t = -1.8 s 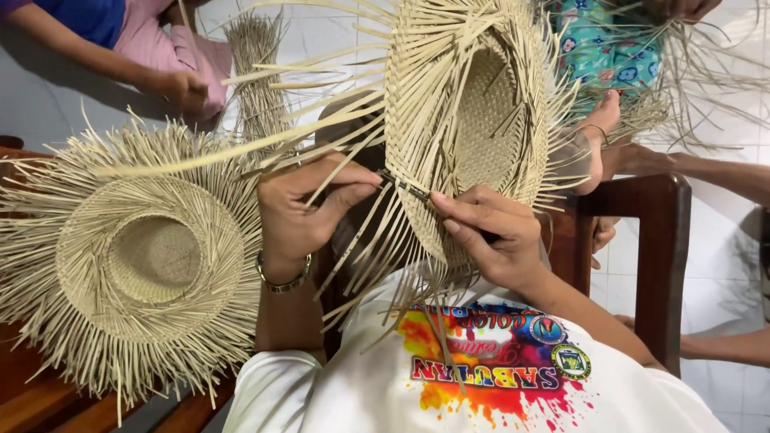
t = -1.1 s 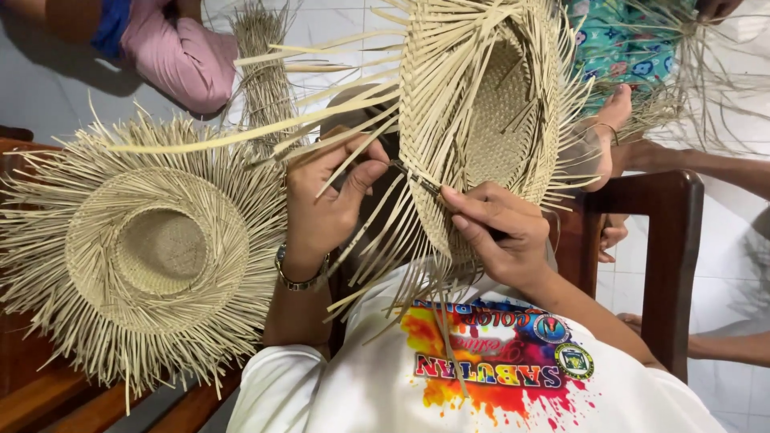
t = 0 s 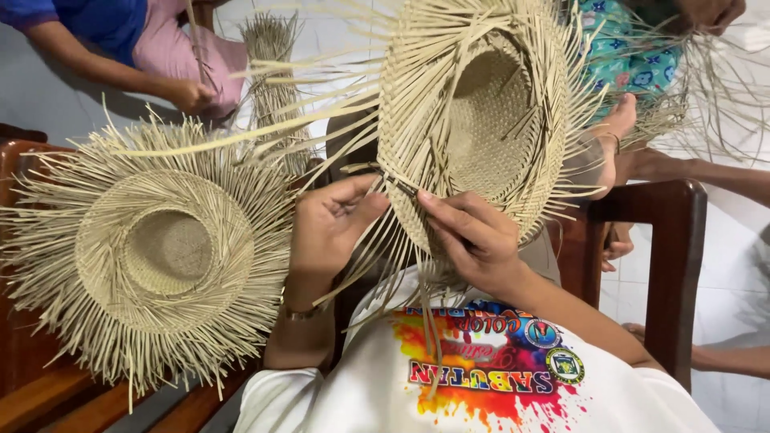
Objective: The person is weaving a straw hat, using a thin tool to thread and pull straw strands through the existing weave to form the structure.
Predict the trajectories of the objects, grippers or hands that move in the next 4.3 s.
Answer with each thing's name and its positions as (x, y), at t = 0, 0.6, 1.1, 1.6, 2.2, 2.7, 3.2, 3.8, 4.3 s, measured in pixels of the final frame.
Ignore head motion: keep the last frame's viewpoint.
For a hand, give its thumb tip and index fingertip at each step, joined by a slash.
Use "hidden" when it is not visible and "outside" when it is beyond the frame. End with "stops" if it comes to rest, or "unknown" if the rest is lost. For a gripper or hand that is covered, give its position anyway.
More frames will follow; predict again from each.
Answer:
thin weaving tool with wooden handle: (413, 192) (429, 208) (437, 212) (441, 212) (444, 215) (461, 231) (468, 241) (464, 214) (461, 169)
left hand: (387, 200)/(388, 182) (392, 180)/(390, 175) (388, 190)/(384, 183) (398, 188)/(396, 175) (400, 184)/(398, 169) (388, 184)/(383, 165) (378, 176)/(377, 163) (371, 184)/(374, 168) (378, 187)/(383, 173)
right hand: (430, 215)/(419, 198) (452, 226)/(439, 209) (460, 229)/(442, 224) (464, 236)/(460, 223) (465, 232)/(455, 220) (476, 245)/(469, 233) (488, 256)/(482, 244) (478, 234)/(474, 211) (470, 215)/(469, 155)

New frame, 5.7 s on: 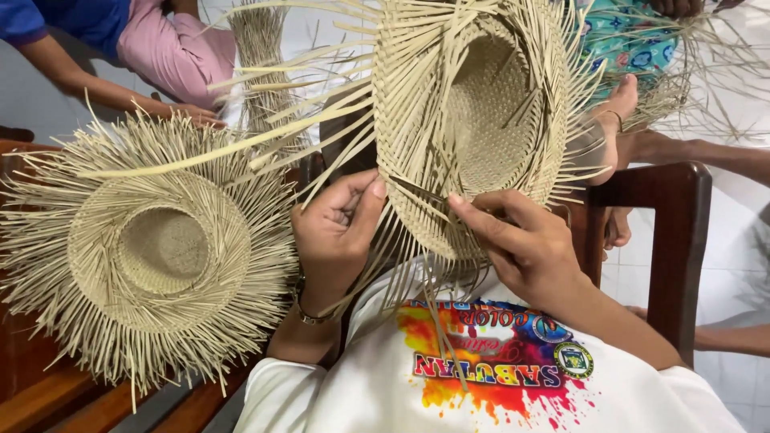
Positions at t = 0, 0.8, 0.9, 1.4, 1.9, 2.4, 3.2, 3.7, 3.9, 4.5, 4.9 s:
partly woven straw hat: (474, 115) (472, 114) (473, 114) (472, 112) (467, 112) (468, 114) (467, 141) (477, 134) stops
thin weaving tool with wooden handle: (431, 196) (430, 201) (431, 201) (426, 200) (428, 201) (428, 200) (480, 197) (506, 192) (452, 223) (446, 207) (451, 209)
left hand: (378, 187)/(387, 179) (380, 189)/(383, 177) (379, 187)/(383, 176) (383, 185)/(393, 177) (376, 184)/(383, 179) (378, 186)/(385, 178) (375, 185)/(375, 176) (399, 200)/(396, 198) (394, 199)/(400, 199) (395, 197)/(404, 197) (403, 197)/(409, 200)
right hand: (477, 222)/(450, 206) (476, 227)/(450, 209) (476, 227)/(453, 206) (452, 226)/(442, 204) (459, 229)/(447, 210) (459, 229)/(447, 207) (496, 219)/(494, 225) (522, 213)/(512, 189) (493, 240)/(470, 223) (497, 230)/(465, 211) (496, 234)/(470, 216)

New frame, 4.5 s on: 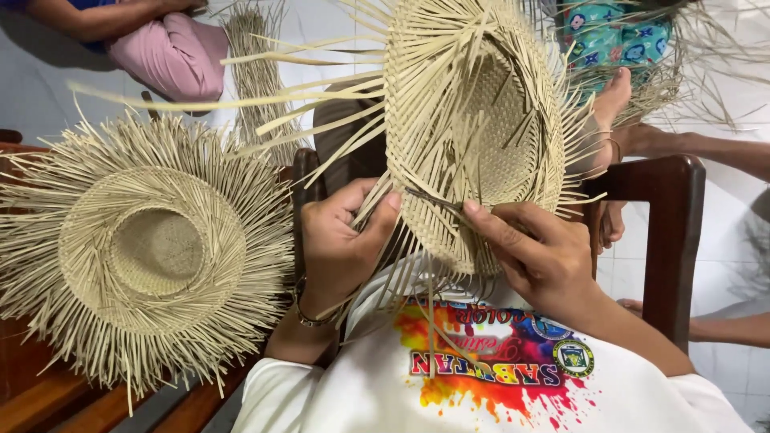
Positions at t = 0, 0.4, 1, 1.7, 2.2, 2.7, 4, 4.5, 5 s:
thin weaving tool with wooden handle: (443, 204) (448, 207) (445, 205) (446, 209) (450, 205) (450, 205) (433, 195) (427, 193) (423, 196)
left hand: (390, 196)/(399, 195) (398, 195)/(405, 198) (404, 189)/(410, 192) (404, 192)/(411, 198) (404, 192)/(411, 195) (405, 187)/(412, 191) (395, 187)/(403, 191) (391, 188)/(401, 191) (381, 185)/(394, 191)
right hand: (495, 227)/(462, 209) (494, 231)/(467, 213) (481, 225)/(465, 207) (476, 232)/(467, 211) (488, 227)/(472, 212) (489, 227)/(474, 209) (466, 224)/(452, 206) (470, 223)/(446, 201) (457, 221)/(441, 205)

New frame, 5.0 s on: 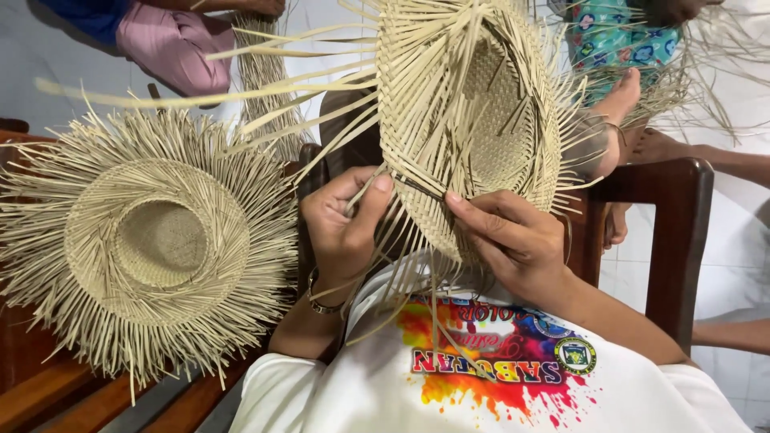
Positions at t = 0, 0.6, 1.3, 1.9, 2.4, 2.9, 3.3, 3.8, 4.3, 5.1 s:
partly woven straw hat: (470, 120) (475, 120) (480, 119) (475, 112) (477, 114) (473, 120) (475, 118) (482, 113) (482, 121) (496, 125)
thin weaving tool with wooden handle: (427, 191) (421, 188) (425, 185) (417, 184) (416, 185) (416, 187) (417, 184) (421, 182) (435, 200) (464, 220)
left hand: (386, 179)/(398, 185) (367, 189)/(392, 192) (357, 217)/(366, 233) (346, 258)/(380, 268) (370, 167)/(368, 165) (377, 166)/(375, 163) (363, 168)/(357, 157) (388, 196)/(395, 196) (407, 185)/(414, 185) (415, 193)/(415, 179)
right hand: (460, 217)/(445, 200) (455, 217)/(443, 197) (457, 211)/(445, 191) (447, 210)/(437, 192) (447, 211)/(437, 191) (447, 214)/(433, 194) (448, 213)/(435, 192) (452, 211)/(440, 191) (458, 223)/(448, 209) (480, 242)/(476, 230)

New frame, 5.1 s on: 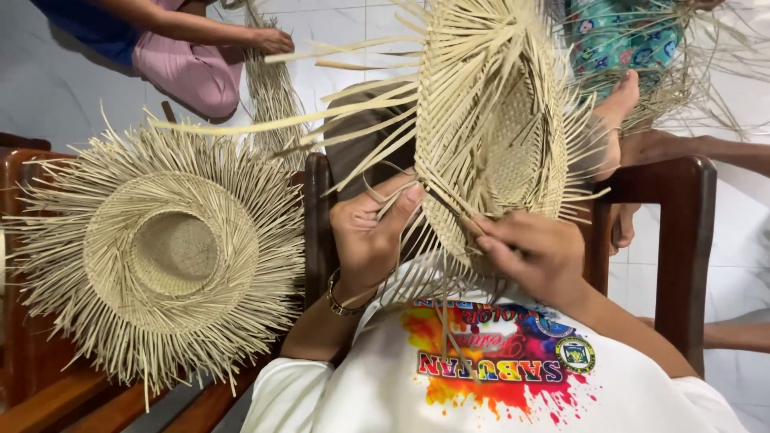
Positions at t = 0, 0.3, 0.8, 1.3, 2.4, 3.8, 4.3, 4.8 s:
partly woven straw hat: (491, 125) (498, 129) (497, 132) (491, 133) (477, 130) (466, 128) (475, 127) (474, 128)
thin weaving tool with wooden handle: (463, 219) (472, 223) (487, 229) (514, 250) (467, 246) (455, 240) stops
left hand: (414, 192)/(414, 179) (424, 190)/(429, 188) (419, 188)/(427, 186) (406, 183)/(396, 159) (361, 156)/(359, 154) (348, 149)/(340, 159) (336, 148)/(364, 130) (325, 140)/(353, 149)
right hand: (480, 240)/(475, 228) (497, 246)/(487, 231) (506, 251)/(502, 240) (537, 278)/(535, 252) (487, 258)/(478, 250) (464, 250)/(463, 240) (466, 248)/(465, 241) (467, 248)/(469, 244)

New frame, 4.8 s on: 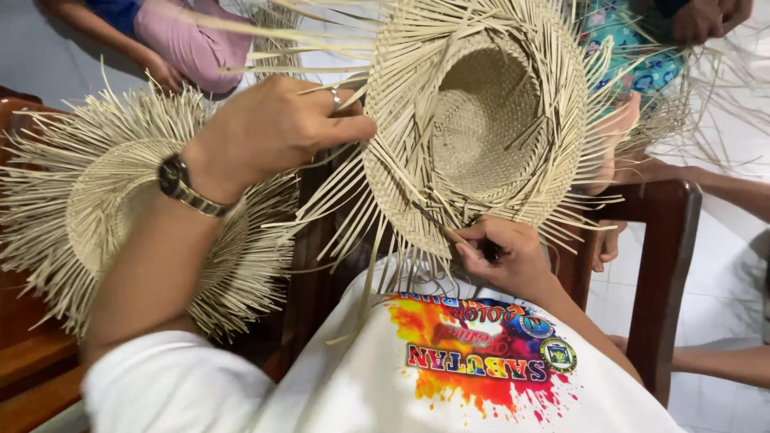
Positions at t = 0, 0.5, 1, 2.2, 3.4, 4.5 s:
partly woven straw hat: (476, 123) (470, 121) (473, 118) (485, 118) (491, 113) (490, 110)
thin weaving tool with wooden handle: (445, 230) (445, 224) (444, 224) (456, 228) (447, 230) (486, 187)
left hand: (328, 117)/(356, 129) (348, 120)/(345, 113) (356, 127)/(356, 115) (379, 133)/(379, 129) (385, 90)/(386, 91) (384, 122)/(387, 125)
right hand: (456, 243)/(459, 238) (453, 240)/(455, 238) (452, 242)/(454, 238) (461, 242)/(463, 240) (457, 252)/(458, 246) (481, 212)/(482, 197)

